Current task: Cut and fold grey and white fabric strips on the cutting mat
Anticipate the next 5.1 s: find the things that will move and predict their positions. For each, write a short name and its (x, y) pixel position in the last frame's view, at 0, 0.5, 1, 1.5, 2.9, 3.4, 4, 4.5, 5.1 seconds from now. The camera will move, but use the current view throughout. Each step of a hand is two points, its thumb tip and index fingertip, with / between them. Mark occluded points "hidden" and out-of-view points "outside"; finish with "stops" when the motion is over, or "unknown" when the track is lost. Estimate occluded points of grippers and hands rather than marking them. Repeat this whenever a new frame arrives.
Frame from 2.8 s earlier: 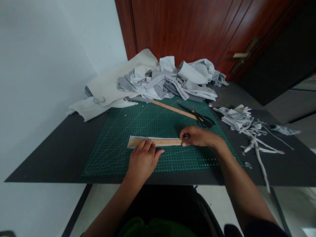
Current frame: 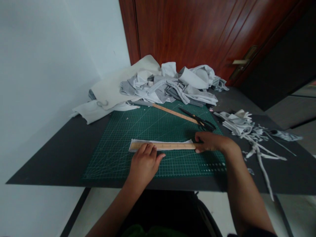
left hand: (163, 155)/(157, 149) (163, 155)/(157, 149) (163, 155)/(156, 149) (162, 154)/(156, 148) (156, 150)/(151, 144) stops
right hand: (198, 151)/(198, 144) (198, 150)/(200, 147) (198, 149)/(199, 145) (198, 149)/(198, 145) (191, 146)/(188, 142) (193, 147)/(191, 145) stops

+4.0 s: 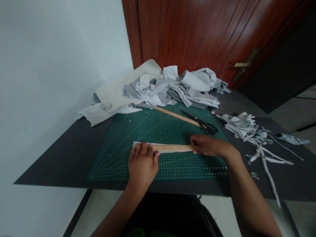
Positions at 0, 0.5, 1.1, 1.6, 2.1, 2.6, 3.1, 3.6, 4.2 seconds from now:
right hand: (195, 150)/(194, 148) (195, 151)/(195, 149) (195, 152)/(194, 150) (199, 138)/(198, 140) (193, 152)/(190, 147) (195, 143)/(192, 143) (193, 151)/(191, 147) (194, 145)/(193, 145) (193, 153)/(191, 148)

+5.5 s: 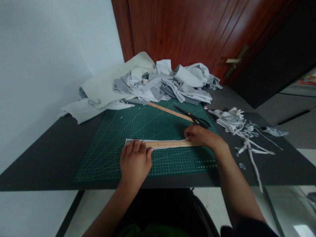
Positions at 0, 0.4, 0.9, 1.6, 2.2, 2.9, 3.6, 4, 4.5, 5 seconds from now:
short light wooden ruler: (163, 144) (165, 145) (161, 148) (160, 149) (159, 149) (161, 147) stops
small pink tailor's chalk: hidden hidden hidden hidden hidden hidden (176, 133) (176, 131) (176, 134) (173, 139)
left hand: (151, 149)/(146, 145) (151, 150)/(145, 145) (154, 154)/(146, 145) (159, 155)/(148, 145) stops
right hand: (188, 138)/(187, 141) (186, 140)/(187, 141) (175, 145)/(178, 148) (175, 146)/(179, 148) (174, 146)/(178, 149) (174, 145)/(176, 147) (173, 133)/(171, 132) (173, 130)/(172, 128) (175, 135)/(175, 137) (173, 138)/(172, 140)

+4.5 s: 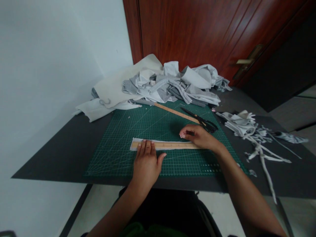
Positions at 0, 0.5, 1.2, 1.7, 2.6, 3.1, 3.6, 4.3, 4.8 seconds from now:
small pink tailor's chalk: (182, 135) (178, 139) (179, 140) (179, 140) (178, 140) (179, 139) (179, 139) (186, 123) hidden
right hand: (181, 136)/(181, 138) (179, 138)/(178, 141) (179, 140)/(178, 143) (181, 139)/(178, 143) (181, 140)/(178, 143) (181, 138)/(178, 141) (181, 137)/(178, 141) (186, 121)/(187, 120) (183, 151)/(181, 143)

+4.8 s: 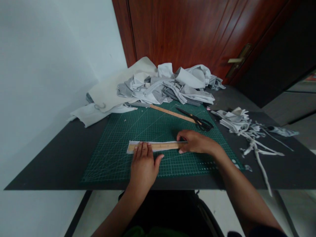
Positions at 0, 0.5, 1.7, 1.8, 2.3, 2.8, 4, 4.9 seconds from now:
small pink tailor's chalk: hidden hidden (180, 135) (180, 133) (178, 145) (180, 145) (177, 151) (176, 151)
left hand: (162, 155)/(150, 144) (161, 157)/(161, 151) (160, 157)/(162, 150) stops
right hand: (180, 151)/(178, 144) (181, 148)/(180, 146) (178, 136)/(180, 136) (178, 134)/(180, 134) (176, 145)/(178, 146) (179, 148)/(180, 144) (181, 151)/(177, 152) (181, 153)/(175, 154)

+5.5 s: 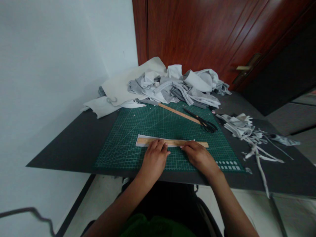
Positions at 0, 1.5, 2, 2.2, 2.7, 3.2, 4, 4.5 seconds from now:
small pink tailor's chalk: (182, 147) (182, 147) (181, 147) (181, 147) (194, 139) (192, 142) hidden hidden
right hand: (186, 150)/(180, 151) (187, 149)/(180, 150) (187, 150)/(180, 151) (186, 149)/(180, 150) (194, 139)/(194, 140) (192, 141)/(193, 140) (192, 146)/(194, 145) (183, 156)/(185, 161)

